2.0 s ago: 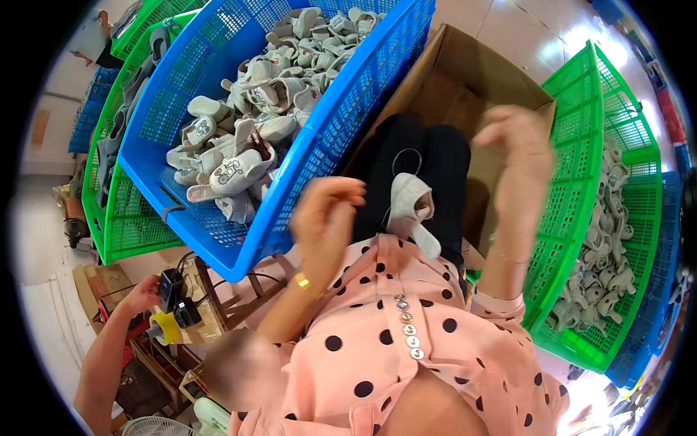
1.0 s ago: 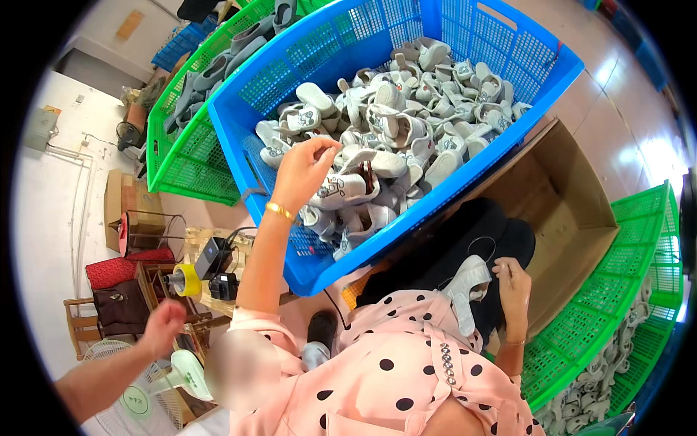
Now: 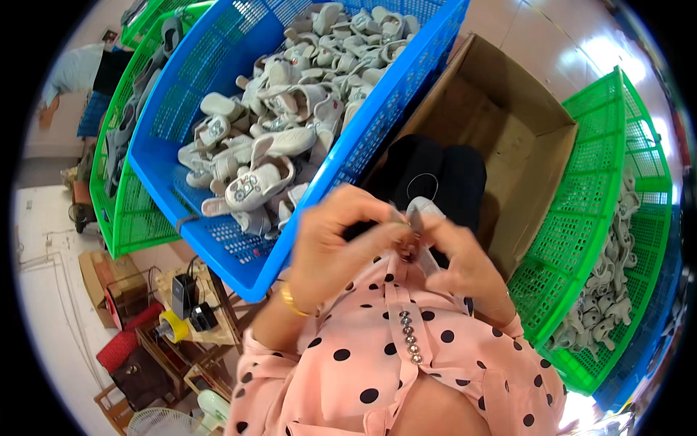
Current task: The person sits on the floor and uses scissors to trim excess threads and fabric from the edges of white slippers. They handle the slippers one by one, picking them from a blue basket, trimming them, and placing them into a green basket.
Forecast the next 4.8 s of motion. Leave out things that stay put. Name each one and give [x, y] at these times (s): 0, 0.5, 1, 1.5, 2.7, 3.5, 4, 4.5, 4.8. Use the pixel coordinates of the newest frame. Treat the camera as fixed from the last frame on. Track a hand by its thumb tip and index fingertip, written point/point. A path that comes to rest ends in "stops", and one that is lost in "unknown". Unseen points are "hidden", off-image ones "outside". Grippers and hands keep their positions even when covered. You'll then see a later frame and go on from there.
white slipper with strap: [427, 211] [427, 211] [427, 230] [431, 250] [438, 245] stops
small thread scissors: [413, 232] [474, 223] [457, 224] [449, 251] [460, 221] [465, 235] [461, 233] stops
left hand: [396, 230]/[394, 221] [435, 407]/[452, 408] [419, 224]/[421, 215] [440, 224]/[439, 220] [436, 207]/[436, 210] [420, 244]/[425, 237] [438, 218]/[438, 227] [430, 241]/[433, 229] [432, 236]/[431, 232]
right hand: [413, 274]/[404, 224] [463, 231]/[458, 228] [439, 224]/[438, 237] [439, 254]/[435, 259] [450, 226]/[460, 227] [452, 239]/[461, 232] [448, 238]/[458, 233] stops

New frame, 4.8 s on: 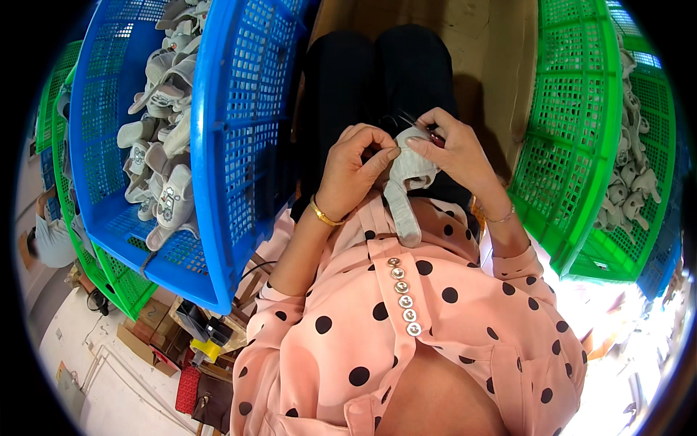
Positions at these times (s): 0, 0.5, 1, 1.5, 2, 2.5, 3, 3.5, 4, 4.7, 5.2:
white slipper with strap: [408, 168] [407, 167] [408, 164] [402, 167] [401, 171] [414, 171] [446, 159] [446, 130] [446, 150] [422, 187] [417, 185]
small thread scissors: [425, 130] [426, 131] [420, 129] [414, 130] [421, 133] [433, 129] hidden hidden hidden [458, 165] [447, 153]
left hand: [393, 152]/[390, 148] [393, 156]/[388, 150] [387, 147]/[379, 146] [379, 157]/[380, 144] [376, 129]/[376, 135] [397, 145]/[390, 158] [426, 131]/[426, 138] [426, 125]/[429, 129] [430, 128]/[437, 127] [420, 147]/[409, 167] [402, 131]/[393, 156]
right hand: [409, 143]/[422, 132] [410, 142]/[422, 128] [408, 142]/[422, 129] [402, 146]/[418, 130] [410, 145]/[422, 131] [425, 141]/[425, 125] [453, 121]/[456, 109] [452, 106]/[457, 97] [456, 117]/[458, 104] [450, 174]/[476, 172] [442, 163]/[466, 154]

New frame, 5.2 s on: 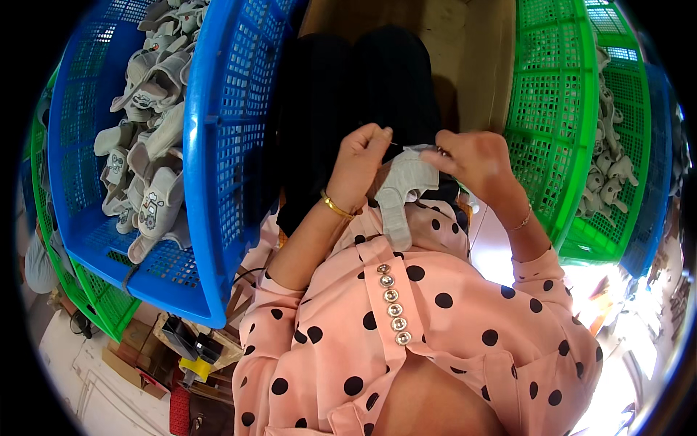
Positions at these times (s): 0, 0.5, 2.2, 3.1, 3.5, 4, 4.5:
white slipper with strap: [406, 181] [394, 174] [388, 194] stops
small thread scissors: [433, 149] [426, 156] [417, 149] [413, 148] [411, 150] [417, 148] [411, 153]
left hand: [389, 129]/[381, 154] [363, 199]/[399, 181] [363, 151]/[369, 176] [363, 155]/[369, 176] stops
right hand: [429, 159]/[452, 149] [418, 166]/[420, 133] [411, 161]/[446, 153] [409, 161]/[443, 150] stops

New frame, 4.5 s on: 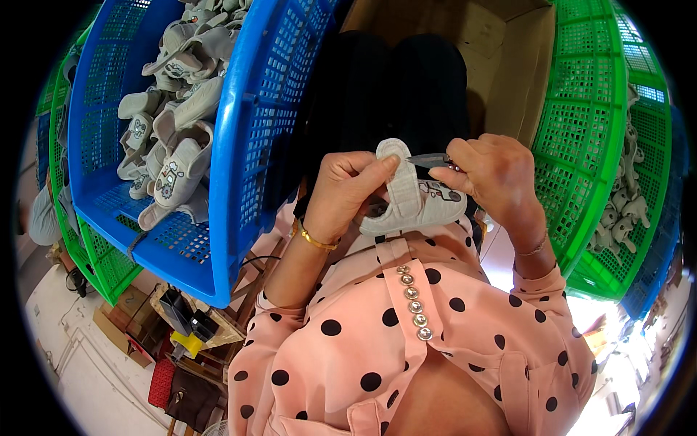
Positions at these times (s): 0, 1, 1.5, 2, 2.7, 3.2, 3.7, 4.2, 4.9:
white slipper with strap: [412, 204] [413, 194] [418, 187] [412, 179] [398, 179] [403, 204] [408, 202] stops
small thread scissors: [440, 161] [460, 111] [452, 132] [455, 143] [457, 149] [446, 160] [443, 161] [453, 144] [439, 142]
left hand: [393, 159]/[394, 183] [411, 153]/[407, 181] [417, 158]/[409, 174] [411, 139]/[407, 161] [387, 133]/[392, 155] [395, 152]/[394, 175] [396, 159]/[397, 179] [398, 163]/[398, 183] [401, 164]/[400, 186]
right hand: [439, 173]/[467, 166] [454, 125]/[452, 120] [448, 145]/[455, 138] [449, 149]/[466, 150] [450, 159]/[476, 156] [439, 172]/[474, 167] [441, 174]/[471, 169] [436, 161]/[452, 150] [439, 150]/[446, 136]

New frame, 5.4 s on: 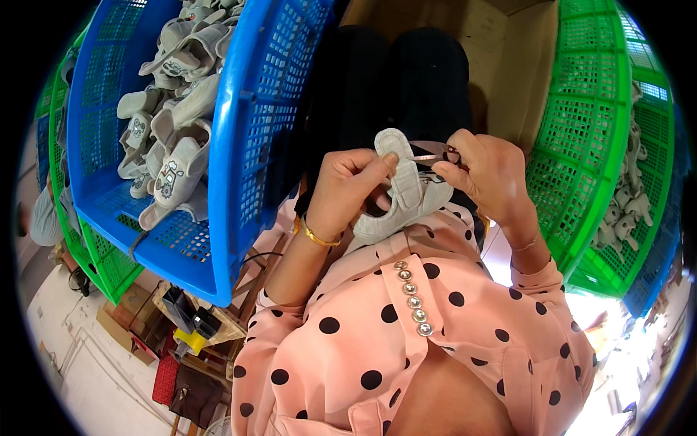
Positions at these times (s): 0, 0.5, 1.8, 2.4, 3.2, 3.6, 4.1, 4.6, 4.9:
small thread scissors: [442, 154] [438, 156] [449, 111] [430, 144] [436, 163] [431, 163] [429, 164] [426, 166] [429, 148]
left hand: [395, 158]/[395, 179] [390, 158]/[385, 184] [401, 165]/[400, 189] [408, 170]/[409, 178] [387, 142]/[397, 157] stops
right hand: [430, 171]/[460, 156] [431, 167]/[465, 162] [441, 130]/[452, 120] [416, 153]/[429, 158] [424, 174]/[456, 168] [422, 175]/[453, 174] [420, 173]/[451, 175] [417, 174]/[448, 177] [422, 161]/[437, 160]

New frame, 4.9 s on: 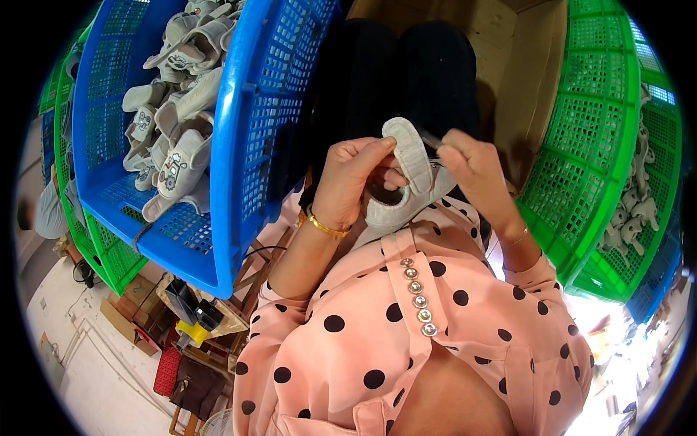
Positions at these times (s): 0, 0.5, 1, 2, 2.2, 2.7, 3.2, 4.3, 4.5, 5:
white slipper with strap: [409, 187] [416, 177] [413, 161] [411, 158] [410, 160] [407, 160] [408, 162] [410, 167] stops
small thread scissors: [436, 143] [431, 132] [432, 120] [434, 126] [430, 130] stops
left hand: [389, 141]/[403, 153] [401, 155]/[404, 155] [398, 156]/[396, 142] [394, 143]/[391, 138] [397, 144]/[397, 139] [395, 143]/[398, 136] [395, 145]/[397, 137] [396, 146]/[399, 139] stops
right hand: [428, 156]/[444, 156] [421, 143]/[432, 149] [419, 133]/[424, 143] [422, 140]/[454, 134] [423, 142]/[455, 138] [426, 145]/[457, 141] [426, 144]/[455, 138] [424, 146]/[454, 144] [423, 147]/[452, 144] [422, 139]/[443, 136]

